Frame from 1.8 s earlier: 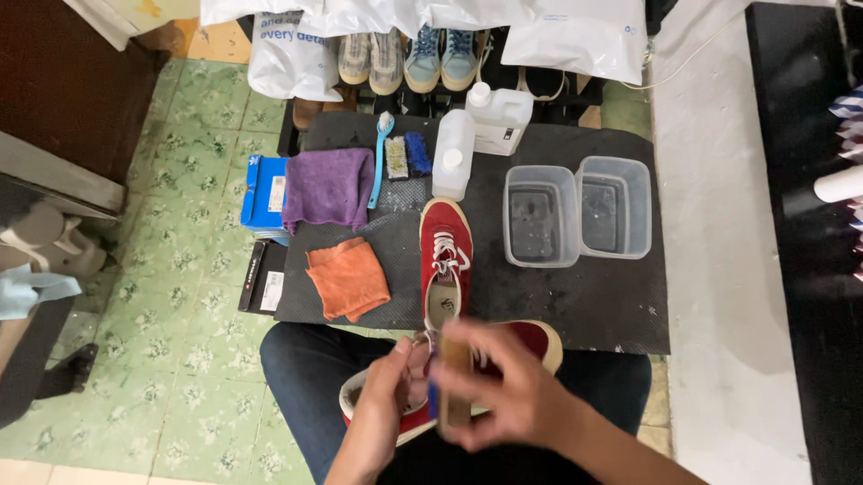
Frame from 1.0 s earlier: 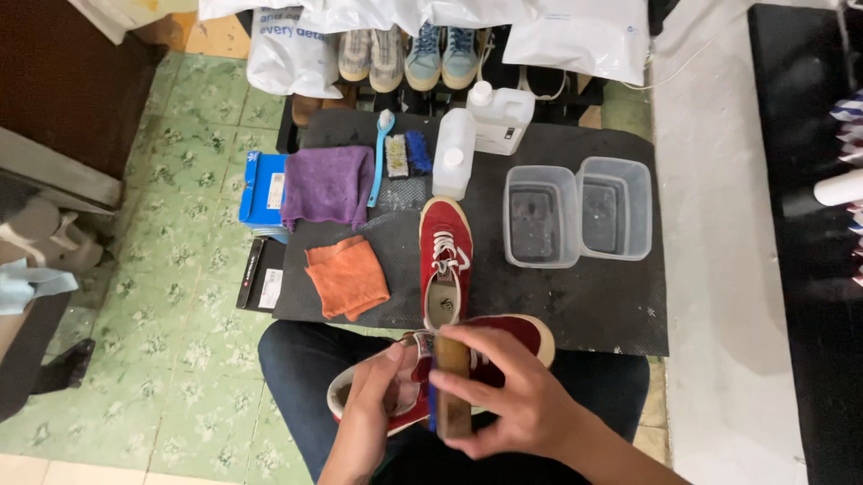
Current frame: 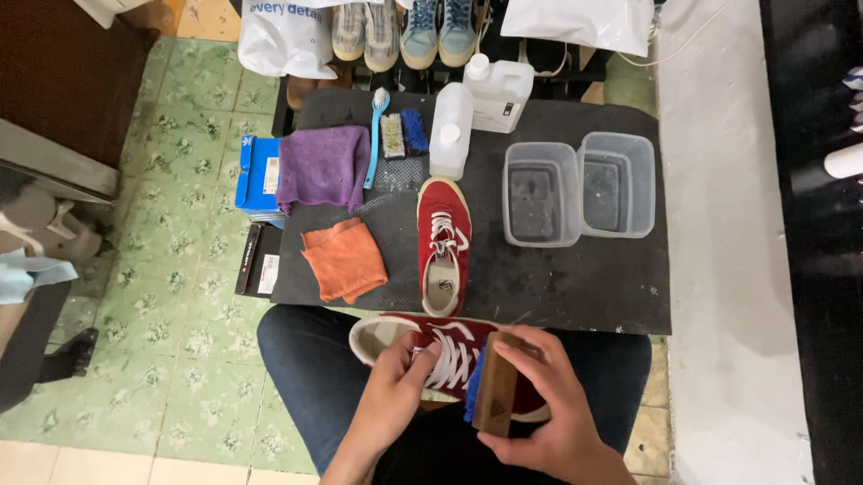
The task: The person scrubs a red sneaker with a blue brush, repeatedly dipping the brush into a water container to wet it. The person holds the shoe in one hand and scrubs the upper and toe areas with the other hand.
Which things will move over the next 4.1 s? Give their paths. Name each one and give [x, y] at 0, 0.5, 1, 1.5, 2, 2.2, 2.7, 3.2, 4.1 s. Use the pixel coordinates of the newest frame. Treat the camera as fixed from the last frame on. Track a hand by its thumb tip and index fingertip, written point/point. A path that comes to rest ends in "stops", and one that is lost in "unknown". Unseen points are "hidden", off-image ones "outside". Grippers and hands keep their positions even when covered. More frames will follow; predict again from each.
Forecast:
red sneaker with white laces: [450, 361] [462, 343] [450, 349] [445, 359] [435, 336] [439, 336] [457, 351] [455, 346] [468, 341]
wooden brush with blue bristles: [494, 384] [488, 418] [495, 359] [463, 371] [457, 387] [471, 369] [476, 377] [491, 366] [495, 345]
left hand: [436, 342]/[434, 360] [458, 386]/[462, 390] [447, 392]/[430, 407] [425, 356]/[438, 354] [413, 345]/[414, 333] [417, 362]/[418, 331] [433, 368]/[436, 340] [450, 347]/[469, 327] [451, 386]/[479, 320]
right hand: [478, 428]/[496, 344] [484, 473]/[472, 406] [493, 424]/[492, 338] [459, 429]/[452, 348] [453, 435]/[438, 373] [463, 424]/[463, 350] [476, 425]/[467, 359] [483, 432]/[487, 346] [490, 402]/[494, 327]

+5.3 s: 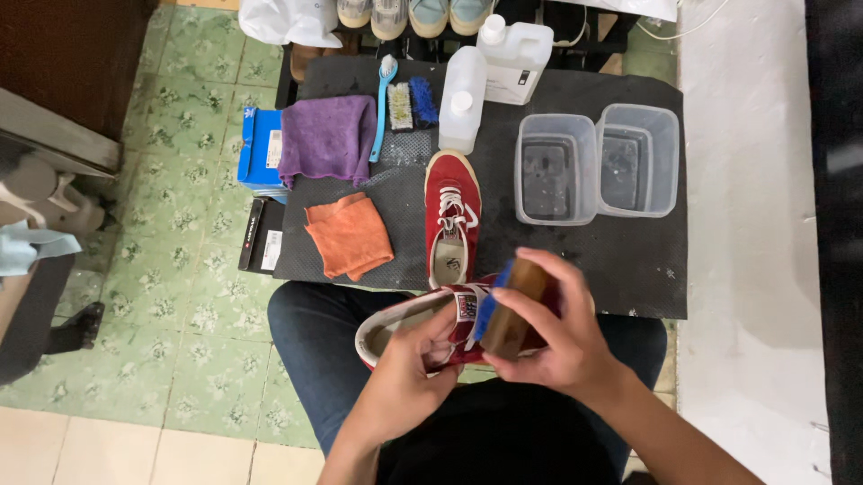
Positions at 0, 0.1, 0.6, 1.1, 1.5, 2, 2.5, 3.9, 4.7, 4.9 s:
red sneaker with white laces: [468, 326] [470, 321] [462, 321] [463, 324] [494, 308] [482, 301] [484, 300] [487, 309] [472, 321] [470, 334]
wooden brush with blue bristles: [510, 310] [497, 361] [496, 335] [489, 353] [532, 333] [545, 306] [528, 293] [535, 258] [507, 279] [508, 298]
left hand: [454, 366]/[487, 303] [460, 367]/[486, 299] [462, 358]/[474, 292] [471, 361]/[477, 298] [488, 360]/[444, 337] [467, 346]/[442, 347] [483, 348]/[465, 351] [460, 358]/[461, 319] [466, 354]/[454, 284] [471, 362]/[463, 314]
right hand: [482, 355]/[496, 291] [491, 399]/[485, 325] [493, 401]/[476, 327] [481, 344]/[472, 349] [524, 332]/[519, 325] [513, 363]/[533, 300] [477, 338]/[506, 258] [505, 289]/[530, 220] [483, 315]/[500, 230] [497, 336]/[493, 259]

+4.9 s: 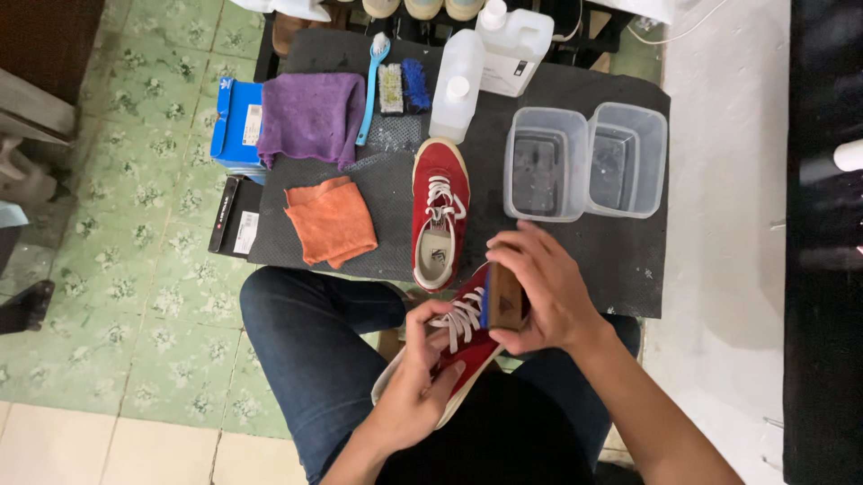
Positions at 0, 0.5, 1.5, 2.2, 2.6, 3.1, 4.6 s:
red sneaker with white laces: [461, 331] [503, 327] [495, 301] [500, 332] [494, 326] [496, 326] [493, 338]
wooden brush with blue bristles: [502, 296] [563, 271] [527, 354] [545, 310] [542, 302] [536, 298] [489, 358]
left hand: [461, 360]/[455, 311] [479, 392]/[509, 370] [480, 378]/[440, 277] [485, 387]/[453, 273] [478, 379]/[444, 265] [476, 378]/[446, 267] [472, 389]/[478, 308]
right hand: [489, 335]/[488, 256] [567, 322]/[547, 230] [512, 416]/[508, 324] [522, 369]/[534, 284] [520, 361]/[532, 277] [503, 341]/[524, 274] [490, 413]/[468, 351]

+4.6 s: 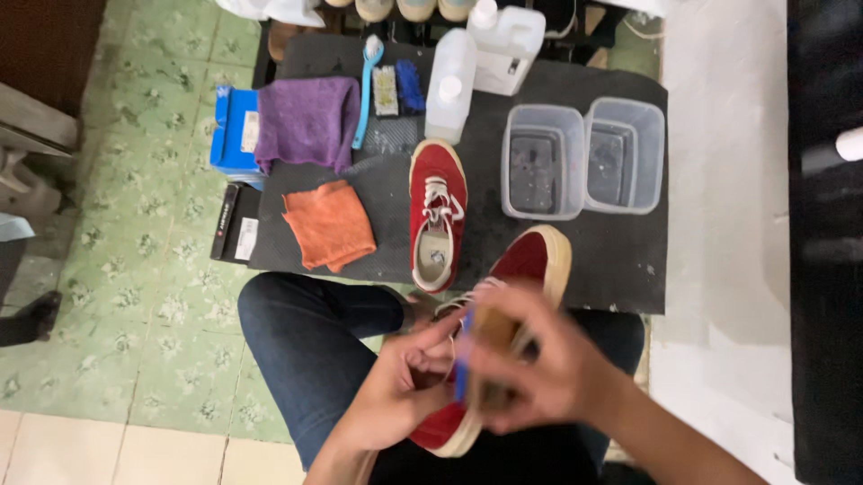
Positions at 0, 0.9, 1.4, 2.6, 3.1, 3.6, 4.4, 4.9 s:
red sneaker with white laces: [488, 337] [499, 341] [491, 328] [487, 327] [469, 317] [471, 296] [472, 306] [476, 308]
wooden brush with blue bristles: [485, 357] [483, 359] [485, 378] [486, 353] [492, 374] [514, 287] [502, 336] [522, 278]
left hand: [468, 389]/[472, 308] [467, 389]/[484, 315] [467, 382]/[468, 303] [447, 381]/[463, 293] [436, 369]/[451, 275] [431, 342]/[457, 255] [444, 355]/[464, 262] [458, 349]/[472, 259]
right hand: [488, 413]/[462, 351] [468, 406]/[459, 349] [477, 440]/[449, 372] [467, 390]/[461, 343] [480, 444]/[467, 353] [496, 348]/[494, 262] [484, 406]/[482, 315] [495, 343]/[507, 256]

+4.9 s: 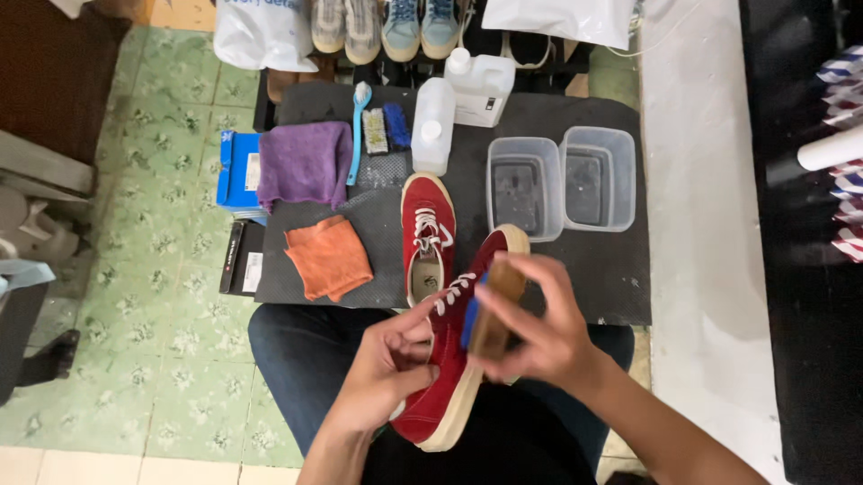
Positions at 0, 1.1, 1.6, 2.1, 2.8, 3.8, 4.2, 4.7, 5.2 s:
red sneaker with white laces: [458, 337] [456, 341] [457, 335] [473, 332] [498, 286] [473, 288] [474, 293] [477, 293] [481, 310]
wooden brush with blue bristles: [494, 310] [463, 333] [571, 296] [490, 380] [516, 347] [482, 321] [494, 289] [464, 339] [516, 295]
left hand: [444, 375]/[452, 293] [420, 388]/[445, 299] [449, 364]/[436, 294] [456, 362]/[452, 293] [479, 378]/[438, 297] [462, 386]/[447, 370] [467, 383]/[417, 394] [449, 386]/[437, 337] [459, 385]/[468, 373]
right hand: [473, 369]/[479, 291] [452, 384]/[444, 314] [621, 302]/[567, 249] [476, 365]/[455, 330] [508, 322]/[496, 292] [470, 370]/[458, 317] [467, 334]/[476, 276] [455, 404]/[430, 338] [507, 340]/[496, 267]

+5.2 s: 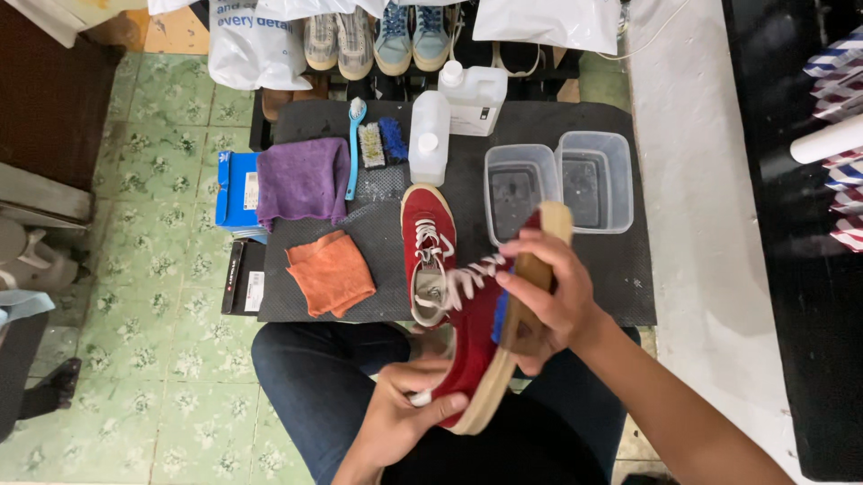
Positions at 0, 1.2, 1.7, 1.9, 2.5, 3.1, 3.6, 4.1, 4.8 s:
red sneaker with white laces: [488, 321] [499, 331] [482, 336] [477, 331] [479, 357] [471, 333] [475, 315] [465, 324] [480, 329]
wooden brush with blue bristles: [523, 304] [538, 331] [496, 370] [494, 329] [500, 306] [483, 298] [447, 363] [483, 347] [475, 381]
left hand: [469, 398]/[477, 385] [488, 395]/[476, 388] [478, 394]/[482, 363] [469, 391]/[478, 362] [476, 420]/[482, 384] [458, 392]/[472, 356] [448, 379]/[452, 366] [453, 376]/[463, 340] [447, 395]/[459, 369]
right hand: [516, 351]/[502, 277] [538, 396]/[521, 305] [504, 435]/[471, 356] [489, 411]/[468, 341] [489, 360]/[475, 302] [464, 352]/[451, 293] [461, 415]/[421, 348] [491, 418]/[458, 340] [476, 438]/[445, 388]

